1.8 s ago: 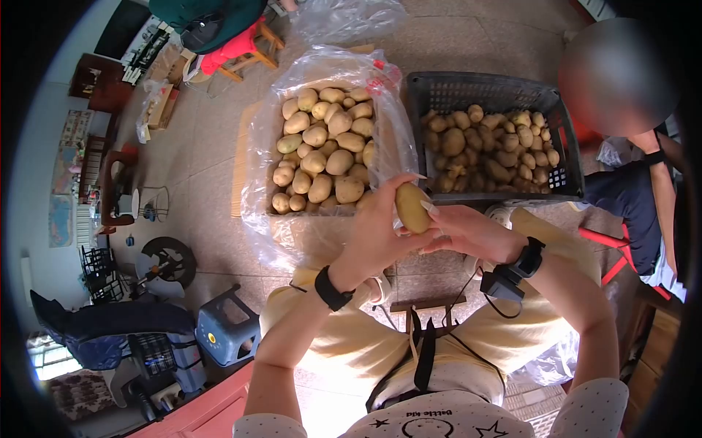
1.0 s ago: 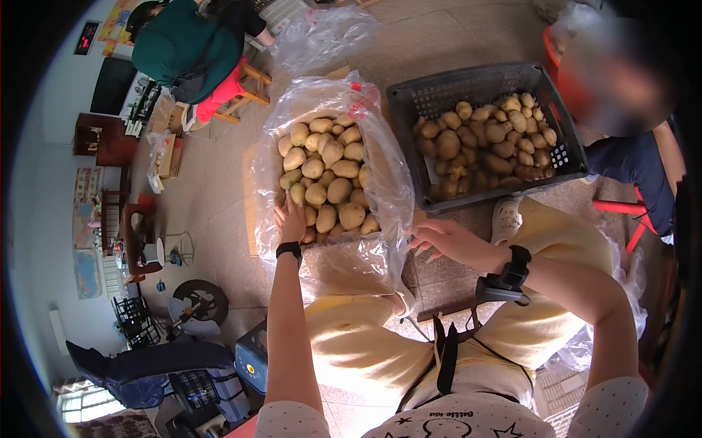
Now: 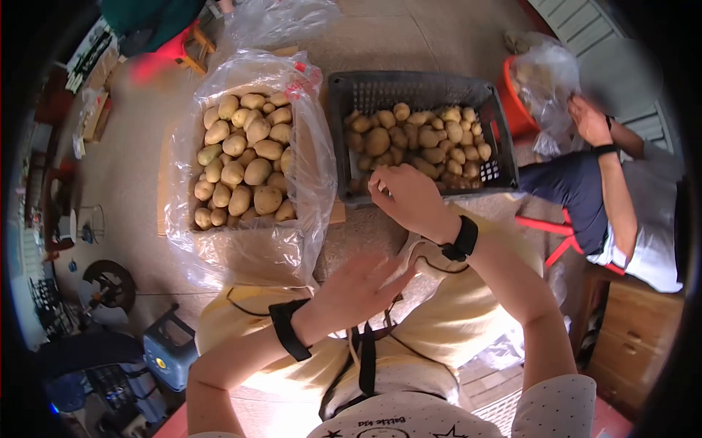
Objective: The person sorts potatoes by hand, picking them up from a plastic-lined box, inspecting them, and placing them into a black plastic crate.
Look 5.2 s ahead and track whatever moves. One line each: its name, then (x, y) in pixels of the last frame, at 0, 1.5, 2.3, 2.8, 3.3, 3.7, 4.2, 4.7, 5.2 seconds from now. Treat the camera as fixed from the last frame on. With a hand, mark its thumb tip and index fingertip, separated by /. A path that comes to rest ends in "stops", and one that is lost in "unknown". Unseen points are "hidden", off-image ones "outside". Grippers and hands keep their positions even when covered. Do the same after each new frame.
large round potato: hidden (384, 129) (294, 263) (280, 244) (280, 226) (280, 201) (281, 203) (296, 190) (250, 164)
left hand: (388, 291)/(413, 268) (351, 229)/(342, 191) (317, 295)/(275, 251) (293, 252)/(283, 232) (270, 211)/(294, 214) (271, 193)/(288, 201) (286, 214)/(265, 177) (309, 212)/(283, 169) (262, 179)/(240, 152)
right hand: (377, 193)/(379, 184) (377, 134)/(385, 122) (310, 223)/(298, 236) (317, 255)/(298, 224) (308, 252)/(283, 199) (278, 221)/(275, 178) (293, 188)/(287, 199) (309, 176)/(298, 180) (302, 204)/(309, 233)

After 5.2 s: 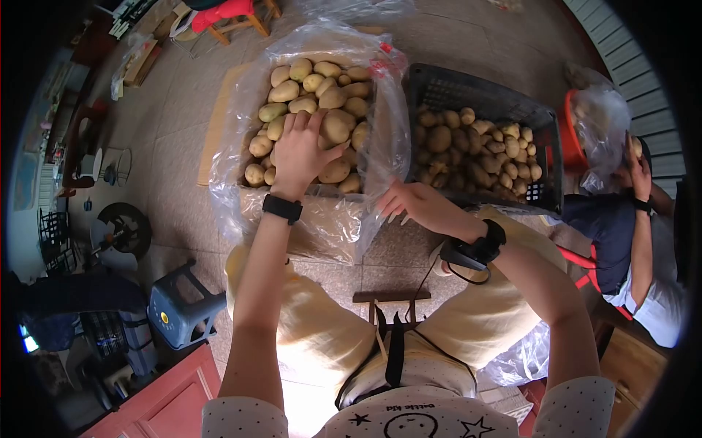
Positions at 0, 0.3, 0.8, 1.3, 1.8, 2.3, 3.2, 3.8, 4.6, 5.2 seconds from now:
large round potato: (336, 127) (349, 141) stops
small round potato: hidden hidden hidden hidden hidden hidden hidden (498, 168) (406, 177) (378, 178)
left hand: (343, 145)/(326, 113) (351, 150)/(336, 115) (350, 149)/(337, 118) (348, 154)/(335, 126) (350, 159)/(336, 131) (311, 136)/(307, 137) (424, 220)/(409, 215) (424, 221)/(412, 215) (404, 207)/(393, 147) (384, 196)/(372, 156)
right hand: (391, 179)/(383, 210) (391, 182)/(384, 210) (389, 184)/(383, 210) (385, 193)/(381, 211) (380, 198)/(382, 212) (388, 226)/(398, 221) (501, 173)/(496, 167) (493, 179)/(496, 167) (426, 161)/(405, 177) (395, 161)/(389, 176)

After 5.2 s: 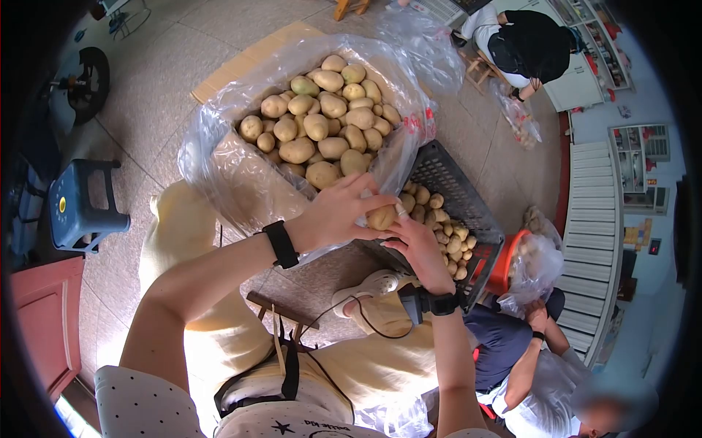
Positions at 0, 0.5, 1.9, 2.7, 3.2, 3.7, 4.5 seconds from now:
small round potato: (382, 216) (387, 213) (254, 126) (281, 149) (296, 169) stops
left hand: (381, 234)/(395, 198) (386, 236)/(396, 195) (269, 154)/(273, 140) (280, 164)/(282, 139) (291, 172)/(301, 155) (305, 172)/(309, 160) (370, 265)/(386, 254)
right hand: (405, 212)/(383, 218) (404, 212)/(379, 215) (419, 213)/(400, 204) (426, 216)/(408, 205) (426, 218)/(409, 205) (435, 213)/(416, 203) (469, 258)/(473, 260)

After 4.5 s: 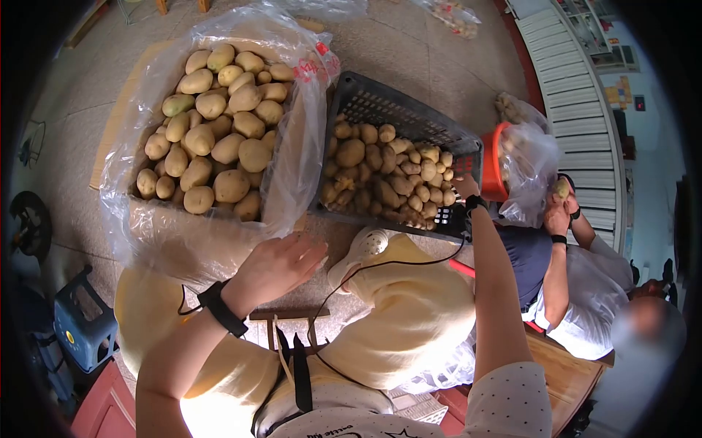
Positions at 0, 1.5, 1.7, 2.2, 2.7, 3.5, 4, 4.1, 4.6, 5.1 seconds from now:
oblong tan potato: hidden (433, 173) (434, 178) (417, 156) (283, 216) (287, 229) (307, 233) (301, 235) (291, 225) (311, 220)
left hand: (312, 266)/(323, 247) (316, 262)/(326, 240) (315, 263)/(325, 238) (308, 235)/(313, 206) (298, 245)/(277, 173) (273, 184)/(292, 169) (287, 259)/(291, 179) (279, 258)/(285, 193) (268, 241)/(276, 178) (305, 234)/(316, 164)
right hand: (450, 179)/(455, 180) (419, 168)/(450, 171) (424, 174)/(435, 172) (420, 152)/(421, 159) (307, 200)/(287, 210) (293, 204)/(270, 226) (313, 192)/(266, 209) (311, 198)/(263, 214) (303, 206)/(276, 216) (321, 196)/(275, 200)

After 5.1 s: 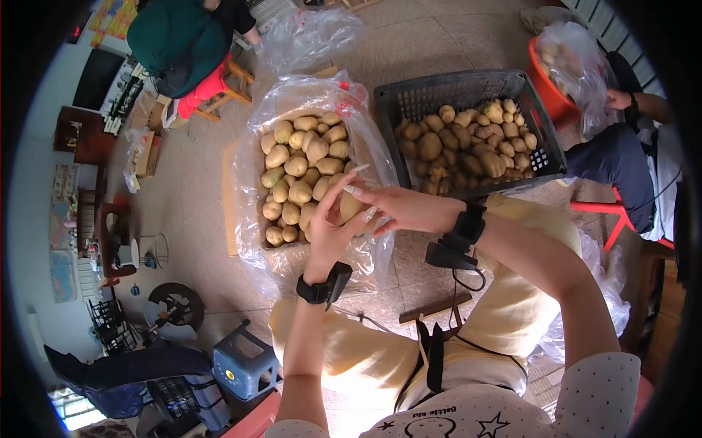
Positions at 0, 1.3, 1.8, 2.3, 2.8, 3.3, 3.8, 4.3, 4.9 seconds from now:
oblong tan potato: (353, 205) (328, 123) (329, 118) (332, 117) (335, 116) stops
smooth oval potato: hidden hidden hidden hidden hidden hidden hidden (514, 127) (400, 163)
left hand: (371, 219)/(354, 172) (337, 125)/(323, 107) (337, 125)/(328, 106) (328, 147)/(326, 134) (341, 199)/(343, 179) (320, 205)/(322, 188) (336, 206)/(348, 190) (340, 214)/(334, 209) (275, 348)/(265, 344)
right hand: (357, 189)/(346, 206) (387, 168)/(362, 182) (379, 175)/(358, 193) (369, 181)/(363, 193) (428, 155)/(429, 158) (514, 140)/(515, 133) (501, 154)/(508, 142) (503, 143)/(513, 129) (398, 163)/(408, 149)

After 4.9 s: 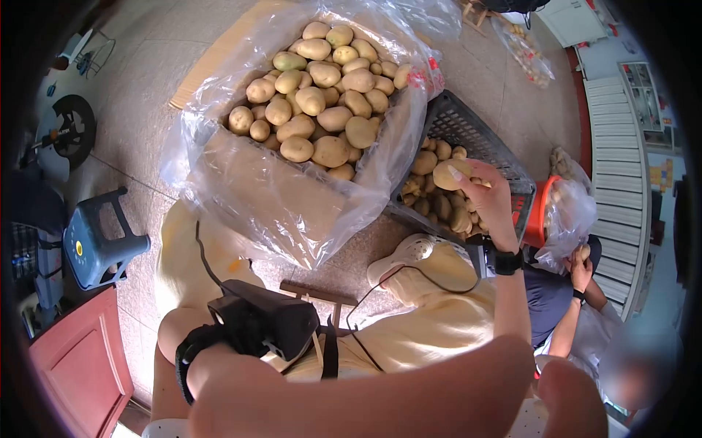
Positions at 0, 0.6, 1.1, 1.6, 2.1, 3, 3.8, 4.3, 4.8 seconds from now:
smooth oval potato: (451, 174) (416, 176) (426, 183) (424, 178) (439, 171) (440, 157) (377, 60) (366, 61) (366, 61)
left hand: (350, 371)/(381, 380) (403, 164)/(423, 127) (411, 199)/(414, 165) (416, 159)/(401, 171) (420, 160)/(404, 172) (420, 179)/(436, 130) (389, 72)/(378, 44) (389, 84)/(382, 56) (416, 137)/(429, 105)
right hand: (455, 175)/(463, 170) (429, 169)/(413, 176) (441, 173)/(409, 183) (439, 179)/(431, 161) (432, 181)/(420, 169) (452, 166)/(416, 177) (470, 191)/(447, 175) (447, 193)/(431, 177) (449, 201)/(450, 177)

